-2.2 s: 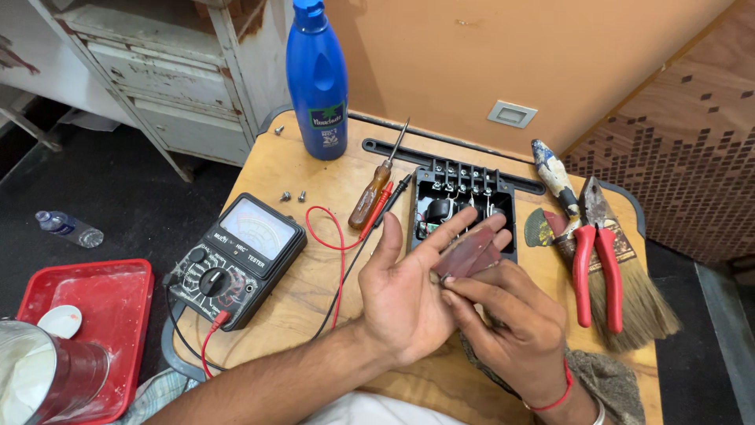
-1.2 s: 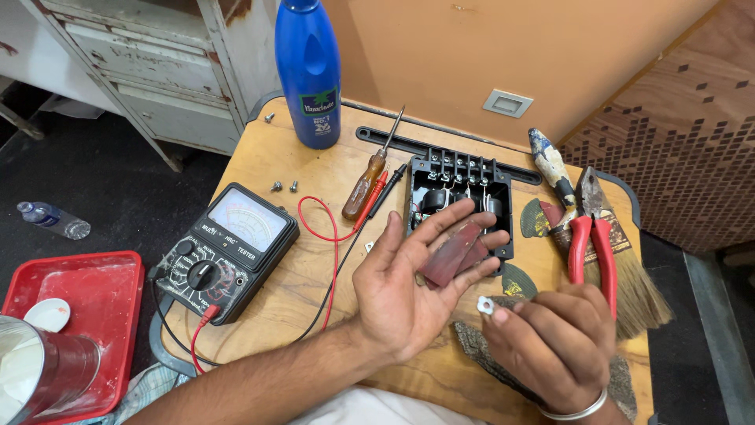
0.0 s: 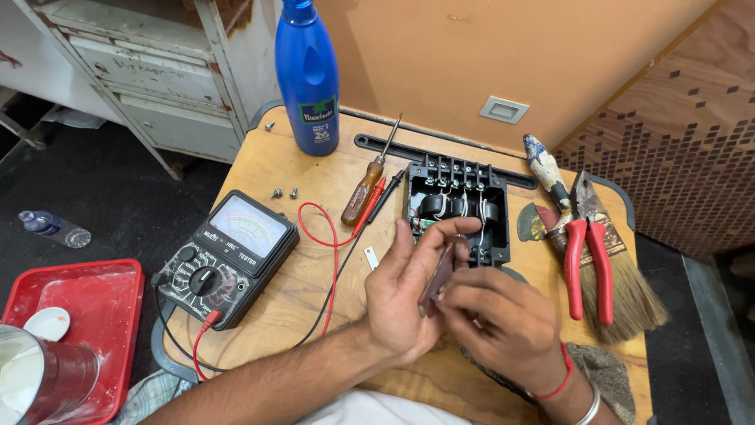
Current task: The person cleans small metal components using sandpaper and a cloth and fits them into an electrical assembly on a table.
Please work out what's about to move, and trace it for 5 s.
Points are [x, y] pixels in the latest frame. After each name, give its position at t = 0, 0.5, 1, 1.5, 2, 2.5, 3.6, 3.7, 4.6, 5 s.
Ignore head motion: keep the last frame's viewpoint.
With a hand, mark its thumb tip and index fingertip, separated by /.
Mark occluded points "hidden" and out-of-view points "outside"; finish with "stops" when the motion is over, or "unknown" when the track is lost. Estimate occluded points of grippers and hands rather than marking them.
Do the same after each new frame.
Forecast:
reddish folded sandpaper: [439, 279] [434, 280] [432, 281] [441, 291] [435, 282] [457, 285] [426, 292] [426, 291] [425, 289] hidden
small square metal washer plate: [439, 296] [442, 289] [445, 281] [448, 274] [439, 294] [475, 273] [474, 284] [477, 283] [491, 275] [494, 267]
left hand: [392, 220]/[473, 227] [376, 218]/[469, 223] [379, 220]/[465, 222] [392, 254]/[472, 226] [393, 240]/[468, 219] [385, 238]/[464, 226] [372, 217]/[445, 248] [371, 216]/[443, 247] [411, 225]/[446, 250] [493, 289]/[474, 271]
right hand: [447, 296]/[454, 290] [464, 290]/[450, 284] [459, 280]/[454, 274] [457, 276]/[463, 270] [450, 289]/[451, 286] [474, 278]/[470, 269] [484, 293]/[481, 283] [486, 289]/[483, 279] [508, 274]/[492, 266] [511, 271]/[507, 257]

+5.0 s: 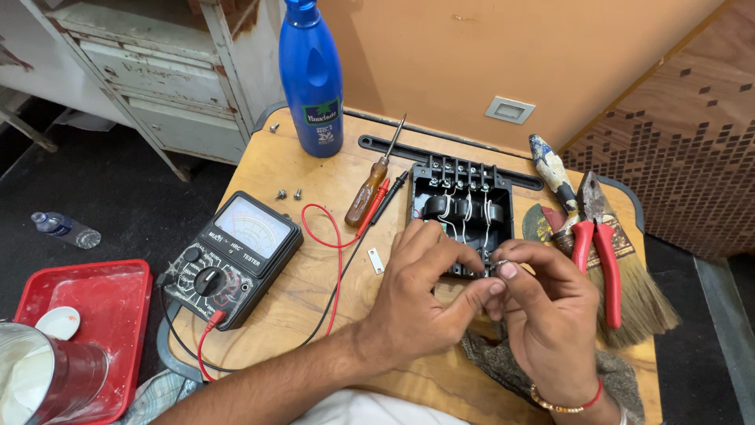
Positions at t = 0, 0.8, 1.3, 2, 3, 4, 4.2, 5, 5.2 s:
reddish folded sandpaper: hidden hidden [420, 288] [425, 286] [425, 286] [425, 297] [428, 295] [435, 306] [437, 304]
small square metal washer plate: [495, 268] [484, 270] [507, 263] hidden [480, 276] [427, 301] [430, 291] [443, 275] [444, 273]
left hand: [494, 290]/[474, 272] [475, 276]/[471, 269] [391, 207]/[434, 255] [379, 208]/[436, 243] [379, 211]/[441, 245] [379, 222]/[449, 250] [380, 223]/[453, 249] [384, 237]/[455, 252] [381, 228]/[455, 246]
right hand: [512, 271]/[509, 258] [491, 282]/[494, 269] [527, 265]/[513, 263] [480, 273]/[475, 271] [491, 278]/[486, 260] [436, 300]/[440, 289] [439, 292]/[446, 283] [446, 283]/[455, 280] [446, 280]/[455, 277]

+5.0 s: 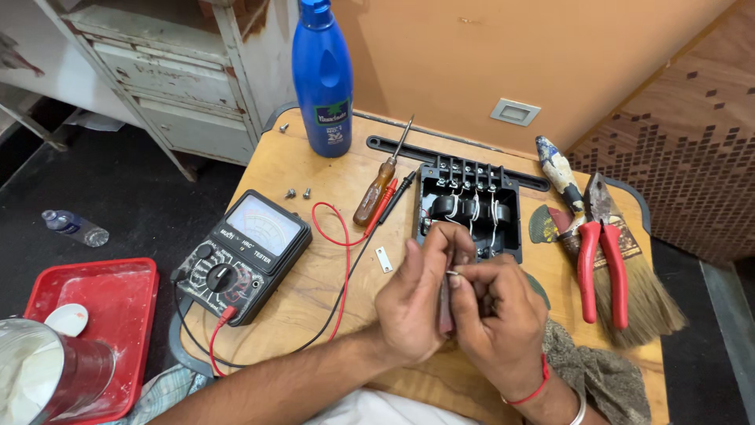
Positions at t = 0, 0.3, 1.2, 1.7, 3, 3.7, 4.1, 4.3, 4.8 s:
reddish folded sandpaper: [446, 302] [447, 301] [449, 302] [461, 300] [456, 292] [453, 300] [445, 299] [451, 304] [441, 286]
small square metal washer plate: [452, 273] [454, 270] [497, 267] [524, 264] [531, 244] hidden hidden hidden [536, 245]
left hand: [396, 234]/[465, 249] [393, 225]/[465, 244] [398, 209]/[476, 244] [395, 214]/[473, 248] [392, 212]/[463, 244] [395, 211]/[473, 244] [387, 213]/[470, 243] [395, 216]/[474, 251] [439, 232]/[464, 243]
right hand: [455, 280]/[464, 278] [455, 277]/[464, 274] [478, 282]/[462, 274] [518, 267]/[519, 257] [545, 251]/[533, 236] [472, 283]/[471, 282] [468, 293]/[462, 289] [474, 298]/[461, 288] [546, 248]/[535, 242]

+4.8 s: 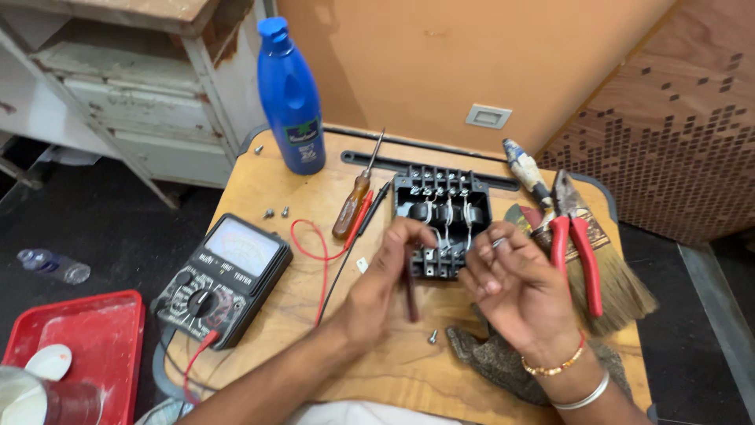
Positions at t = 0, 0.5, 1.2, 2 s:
reddish folded sandpaper: [410, 289] [386, 276] [358, 260] [358, 260]
small square metal washer plate: [498, 242] [509, 239] [488, 265] [450, 281]
small silver screw: [433, 338] [433, 338] [446, 313] [445, 287]
left hand: [402, 237]/[431, 246] [400, 262]/[400, 250] [440, 327]/[434, 318] [440, 294]/[438, 288]
right hand: [507, 245]/[496, 239] [517, 247]/[516, 237] [494, 262]/[487, 254] [460, 287]/[452, 274]

